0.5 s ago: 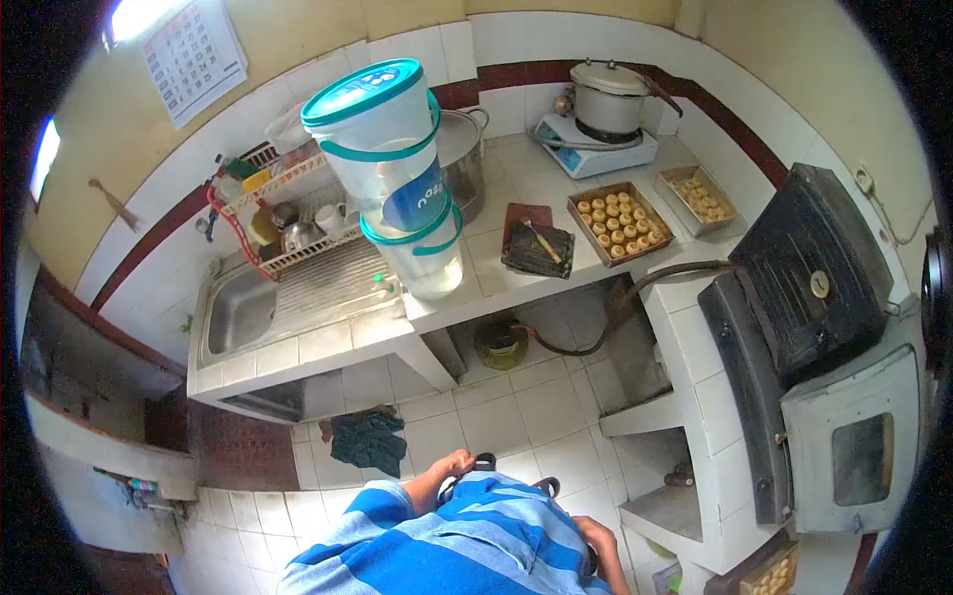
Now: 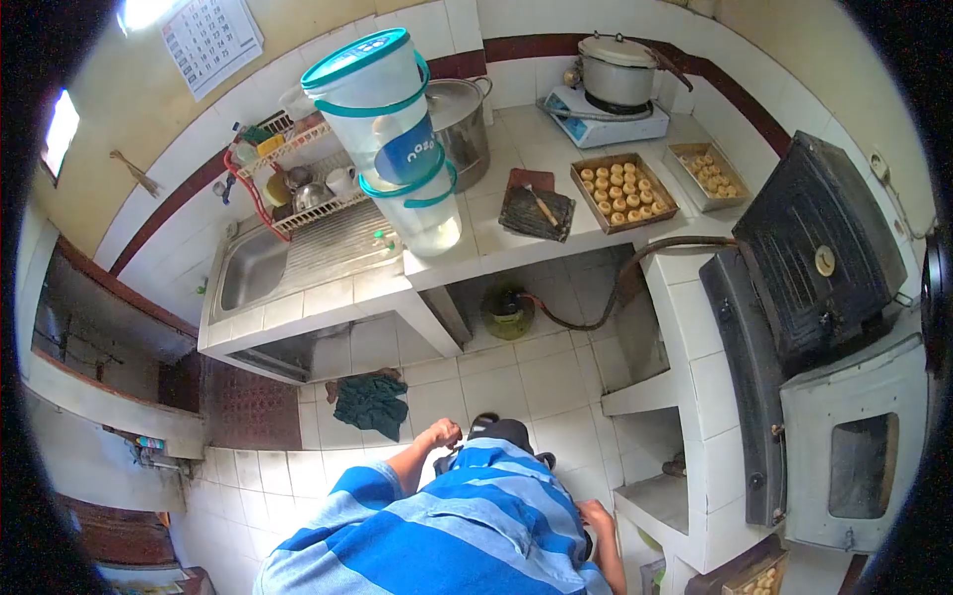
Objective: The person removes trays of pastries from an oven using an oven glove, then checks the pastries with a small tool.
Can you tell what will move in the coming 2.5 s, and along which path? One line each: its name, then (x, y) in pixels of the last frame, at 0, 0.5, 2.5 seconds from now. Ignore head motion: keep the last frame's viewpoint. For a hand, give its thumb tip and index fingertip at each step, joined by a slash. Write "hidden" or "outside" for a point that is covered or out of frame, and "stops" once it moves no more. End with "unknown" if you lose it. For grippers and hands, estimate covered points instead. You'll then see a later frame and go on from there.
left hand: (457, 430)/(461, 440) (485, 407)/(483, 412) (484, 399)/(484, 400)
right hand: (572, 506)/(569, 512) (578, 526)/(576, 533) (568, 513)/(572, 517)

